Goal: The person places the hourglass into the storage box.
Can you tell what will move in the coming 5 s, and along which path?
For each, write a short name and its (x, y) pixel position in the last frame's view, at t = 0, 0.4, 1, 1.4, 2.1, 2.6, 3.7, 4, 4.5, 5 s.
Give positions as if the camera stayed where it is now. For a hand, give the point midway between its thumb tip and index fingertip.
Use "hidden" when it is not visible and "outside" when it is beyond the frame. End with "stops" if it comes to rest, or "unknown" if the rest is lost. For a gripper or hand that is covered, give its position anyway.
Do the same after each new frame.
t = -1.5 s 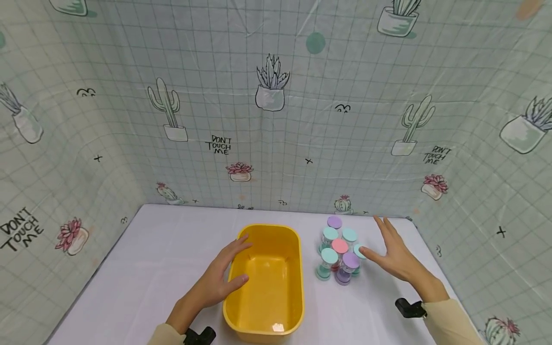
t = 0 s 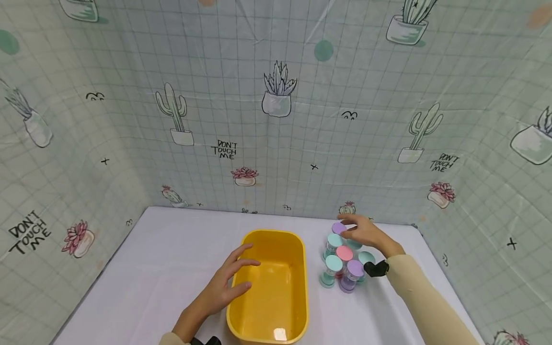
purple hourglass: (338, 231) (338, 231) (338, 229) (338, 229) (340, 229) (340, 228) (340, 228) (341, 228) (342, 224) (328, 209)
right hand: (339, 226) (337, 227) (337, 227) (335, 228) (337, 226) (337, 226) (336, 225) (337, 226) (339, 218) (324, 202)

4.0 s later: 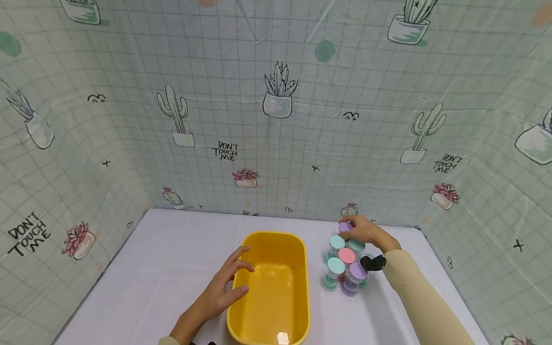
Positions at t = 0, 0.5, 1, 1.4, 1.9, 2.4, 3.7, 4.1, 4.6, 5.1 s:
purple hourglass: (343, 230) (345, 226) (329, 211) (302, 216) (283, 235) (274, 249) (262, 266) stops
right hand: (339, 228) (341, 219) (326, 203) (300, 208) (278, 227) (269, 243) (259, 260) (258, 259) (260, 255) (303, 220)

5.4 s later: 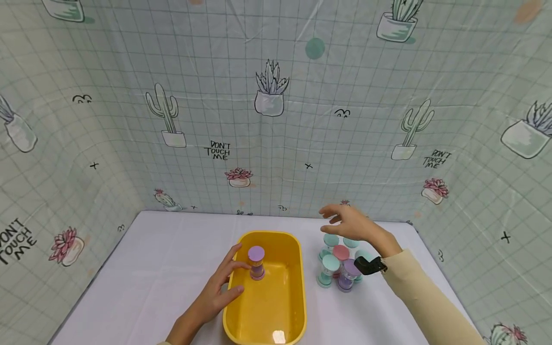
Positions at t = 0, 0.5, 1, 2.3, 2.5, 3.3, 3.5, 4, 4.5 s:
teal hourglass: (329, 247) (326, 246) (320, 242) (317, 241) (316, 235) (300, 214) (292, 217) (281, 240) (278, 250)
right hand: (322, 221) (323, 239) (318, 236) (315, 234) (313, 228) (299, 207) (290, 210) (279, 233) (277, 245)

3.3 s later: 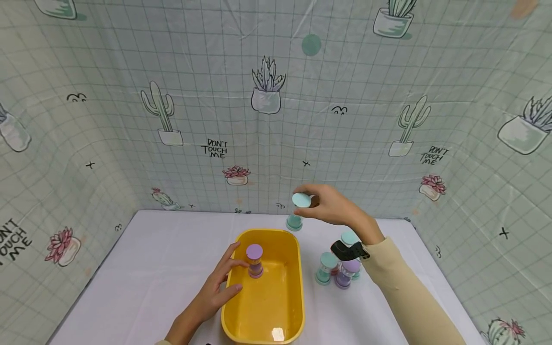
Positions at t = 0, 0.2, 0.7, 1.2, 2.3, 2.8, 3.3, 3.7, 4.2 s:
teal hourglass: (298, 212) (289, 214) (279, 238) (276, 248) (276, 260) stops
right hand: (296, 205) (287, 208) (276, 231) (274, 244) (275, 256) (274, 257) (276, 259) (275, 256) (307, 214)

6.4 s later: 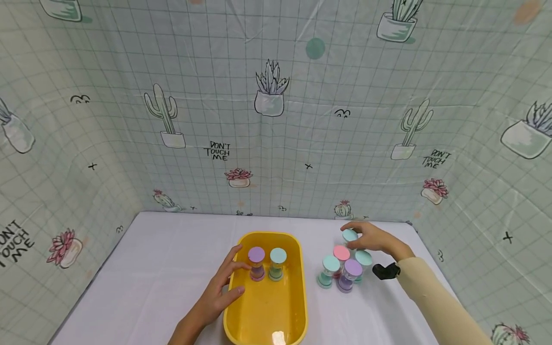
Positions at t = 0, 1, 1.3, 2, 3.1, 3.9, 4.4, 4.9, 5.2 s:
teal hourglass: (348, 241) (348, 239) (348, 239) (348, 239) (318, 216) (269, 245) (258, 263) (256, 277) (255, 279)
right hand: (344, 237) (344, 235) (343, 235) (344, 232) (316, 208) (265, 237) (256, 257) (253, 270) (252, 275)

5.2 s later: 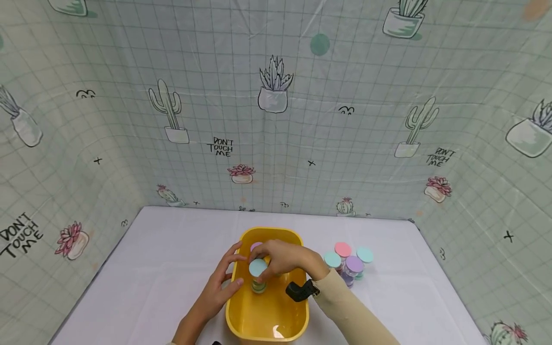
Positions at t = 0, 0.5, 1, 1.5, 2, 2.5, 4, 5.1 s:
right hand: (256, 272) (255, 276) (256, 274) (262, 264) (283, 243) (337, 233) (360, 258) (362, 257)

